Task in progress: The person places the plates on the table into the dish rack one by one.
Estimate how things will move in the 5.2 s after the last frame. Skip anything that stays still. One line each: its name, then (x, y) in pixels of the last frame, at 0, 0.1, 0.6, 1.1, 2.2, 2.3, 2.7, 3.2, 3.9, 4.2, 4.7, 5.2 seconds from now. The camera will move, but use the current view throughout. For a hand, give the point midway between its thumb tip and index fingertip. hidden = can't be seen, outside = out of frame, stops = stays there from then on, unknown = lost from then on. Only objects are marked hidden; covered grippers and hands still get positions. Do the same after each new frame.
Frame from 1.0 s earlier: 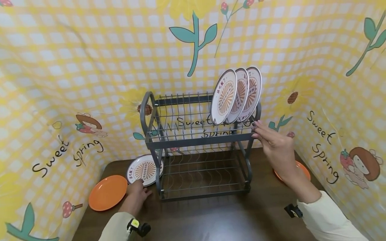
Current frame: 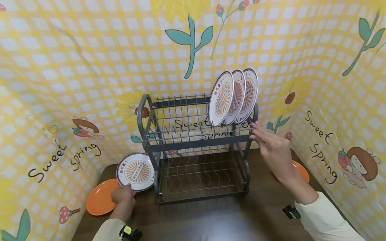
white patterned plate: (136, 172) (133, 170) (112, 164) (112, 172) (161, 156) (168, 156) (188, 153) (191, 149) (222, 82) (215, 74) (207, 79) (204, 91)
left hand: (120, 183) (118, 182) (91, 177) (85, 178) (132, 159) (138, 159) (155, 155) (155, 145) (166, 136) (164, 136) stops
right hand: (243, 132) (244, 132) (244, 132) (244, 132) (235, 134) (224, 139) (208, 150) (212, 148) (234, 95) (223, 84) (211, 85) (205, 89)

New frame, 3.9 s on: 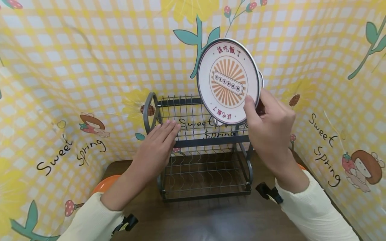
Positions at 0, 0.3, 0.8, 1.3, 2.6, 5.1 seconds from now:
white patterned plate: (229, 82) (223, 74) (214, 78) (211, 91) (214, 99) (215, 99)
right hand: (241, 94) (230, 84) (218, 85) (212, 88) (214, 100) unknown

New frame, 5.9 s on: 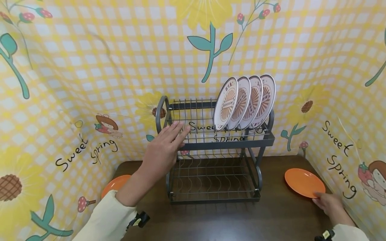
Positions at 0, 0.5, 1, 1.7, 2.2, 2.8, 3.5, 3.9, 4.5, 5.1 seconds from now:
orange plate: (305, 183) (307, 182) (307, 174) (295, 168) (289, 170) (279, 172) (264, 172) (257, 165) (248, 137) (236, 102)
right hand: (305, 194) (313, 192) (314, 180) (302, 170) (298, 171) (288, 170) (274, 169) (270, 163) (263, 140) (251, 105)

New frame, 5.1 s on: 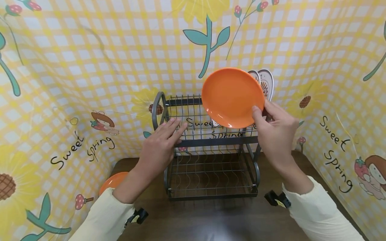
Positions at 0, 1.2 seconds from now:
orange plate: (233, 98) (208, 89)
right hand: (248, 101) (208, 83)

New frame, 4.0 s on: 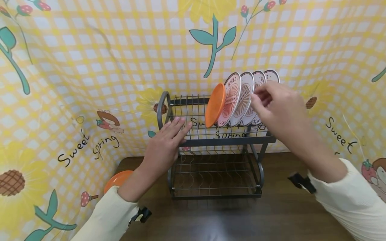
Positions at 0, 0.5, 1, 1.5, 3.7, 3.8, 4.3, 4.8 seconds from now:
orange plate: (119, 181) (119, 181) (119, 181) (119, 181) hidden (121, 177) (117, 171) (126, 155)

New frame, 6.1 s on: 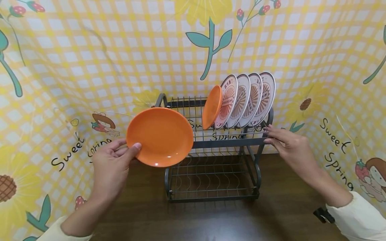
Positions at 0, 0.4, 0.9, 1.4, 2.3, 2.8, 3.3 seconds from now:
orange plate: (160, 137) (183, 136) (209, 139) (222, 136) (223, 85) (209, 78) (201, 94)
left hand: (135, 141) (155, 140) (179, 143) (176, 138) (175, 137) stops
right hand: (258, 137) (256, 130) (225, 139) (235, 132) (235, 79) (212, 71) (199, 87)

